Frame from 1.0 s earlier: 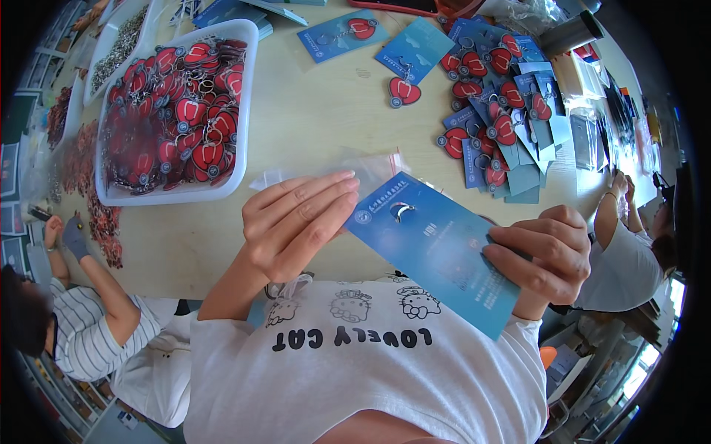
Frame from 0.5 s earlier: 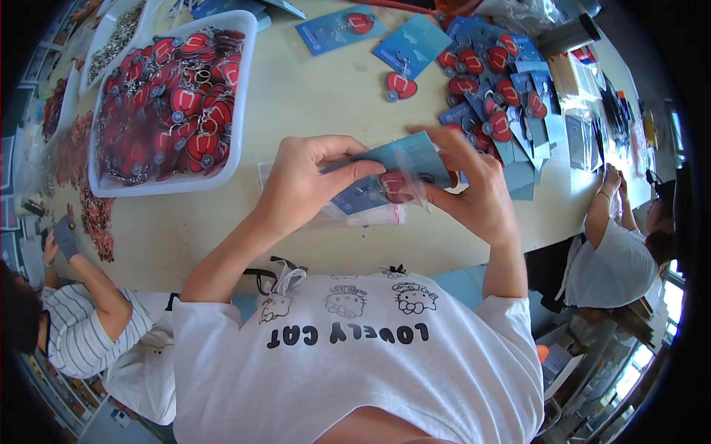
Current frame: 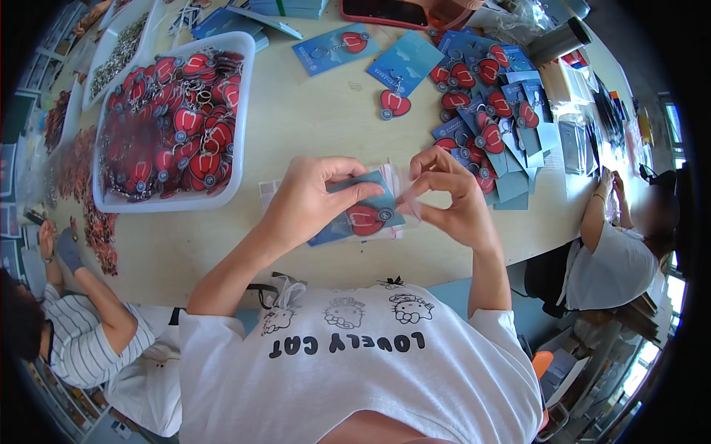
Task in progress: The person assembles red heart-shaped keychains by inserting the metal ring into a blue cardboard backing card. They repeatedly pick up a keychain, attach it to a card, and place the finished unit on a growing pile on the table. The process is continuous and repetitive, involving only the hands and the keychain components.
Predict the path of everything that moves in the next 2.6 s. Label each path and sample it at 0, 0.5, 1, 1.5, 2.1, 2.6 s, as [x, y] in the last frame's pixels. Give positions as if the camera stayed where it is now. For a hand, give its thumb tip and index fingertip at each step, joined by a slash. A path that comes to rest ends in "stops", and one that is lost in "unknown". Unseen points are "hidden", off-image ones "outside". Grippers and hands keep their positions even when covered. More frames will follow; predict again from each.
blue card with red heart keychain: [358, 211] [332, 60] [321, 69] stops
clear plastic sleeve: [362, 210] [335, 59] [323, 69] stops
blue card with red heart keychain: [404, 65] [405, 65] [431, 77] [403, 83] [386, 107] [410, 119]
left hand: [373, 188]/[368, 184] [365, 121]/[352, 99] [363, 102]/[361, 89] [389, 69]/[391, 76] [372, 132]/[365, 117] [343, 189]/[337, 171]
right hand: [409, 207]/[408, 187] [403, 43]/[420, 21] [465, 70]/[463, 61] [430, 99]/[418, 92] [433, 112]/[424, 110] [454, 124]/[448, 122]

